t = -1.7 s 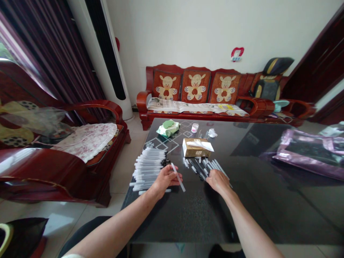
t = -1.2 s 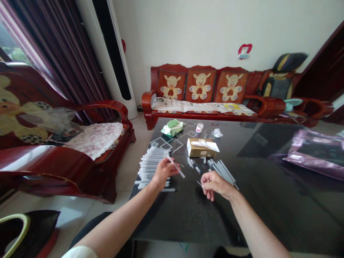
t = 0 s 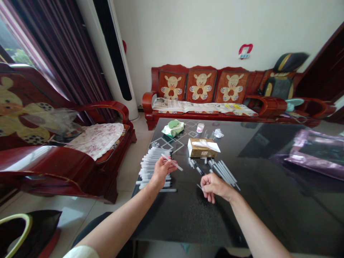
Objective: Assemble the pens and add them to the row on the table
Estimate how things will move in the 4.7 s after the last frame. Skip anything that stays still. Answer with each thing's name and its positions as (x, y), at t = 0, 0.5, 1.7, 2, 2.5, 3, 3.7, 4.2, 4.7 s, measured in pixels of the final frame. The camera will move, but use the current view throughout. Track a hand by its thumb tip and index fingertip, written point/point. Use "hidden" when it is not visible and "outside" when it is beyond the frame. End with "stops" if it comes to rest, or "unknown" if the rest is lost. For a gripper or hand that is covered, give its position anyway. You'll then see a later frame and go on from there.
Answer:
translucent pen barrel: (172, 163) (181, 171) stops
left hand: (173, 159)/(170, 158) (183, 169)/(179, 167) (180, 170)/(180, 168) (179, 169)/(179, 167) (180, 169)/(179, 168) (180, 169)/(179, 167) (182, 169)/(179, 167) stops
right hand: (204, 190)/(203, 191) (200, 188)/(200, 188) (218, 169)/(217, 170) (221, 174)/(219, 175) (219, 175)/(217, 177) (198, 176)/(197, 175) stops

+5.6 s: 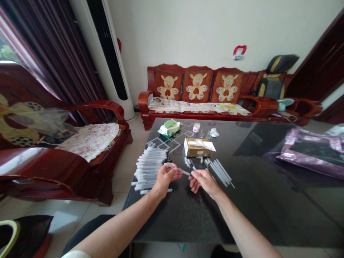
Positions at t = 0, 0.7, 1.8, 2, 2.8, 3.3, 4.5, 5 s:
translucent pen barrel: (179, 170) (179, 170) (179, 170) (179, 170) (177, 171) (177, 173) (179, 176) (183, 178)
clear pen cap: hidden hidden hidden hidden hidden (208, 172) (206, 173) (188, 178)
left hand: (178, 167)/(175, 166) (178, 167)/(175, 166) (178, 168)/(176, 167) (178, 168)/(176, 167) (178, 167)/(178, 170) (179, 170)/(180, 170) (182, 172)/(182, 174) (184, 175)/(187, 177)
right hand: (193, 171)/(190, 178) (192, 174)/(191, 176) (192, 174)/(190, 178) (192, 172)/(190, 178) (205, 169)/(204, 173) (229, 167)/(227, 169) (207, 172)/(209, 174) (188, 178)/(189, 178)

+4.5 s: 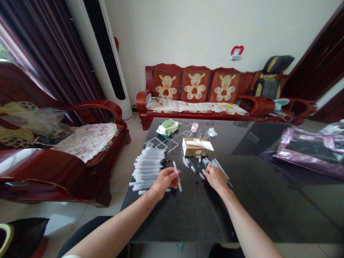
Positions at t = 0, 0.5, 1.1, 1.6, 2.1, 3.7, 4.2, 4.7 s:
translucent pen barrel: (177, 176) (181, 178) (177, 173) (179, 170) (177, 172) (179, 175) (182, 177) (145, 147)
clear pen cap: (204, 173) (186, 177) (183, 183) hidden hidden hidden hidden hidden
left hand: (180, 172)/(180, 174) (182, 175)/(184, 177) (179, 170)/(181, 171) (164, 157)/(164, 158) (167, 160)/(167, 157) (173, 166)/(176, 164) (175, 166)/(176, 167) (142, 151)/(143, 150)
right hand: (205, 172)/(207, 173) (186, 177)/(187, 177) (183, 179)/(182, 177) (187, 177)/(185, 182) (185, 178)/(184, 184) (185, 177)/(183, 184) (188, 174)/(183, 180) (189, 174)/(185, 179)

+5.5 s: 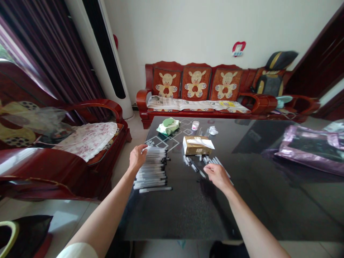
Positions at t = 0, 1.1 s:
left hand: (146, 150)/(148, 147) (178, 179)/(184, 176)
right hand: (204, 169)/(204, 173) (219, 173)/(219, 175)

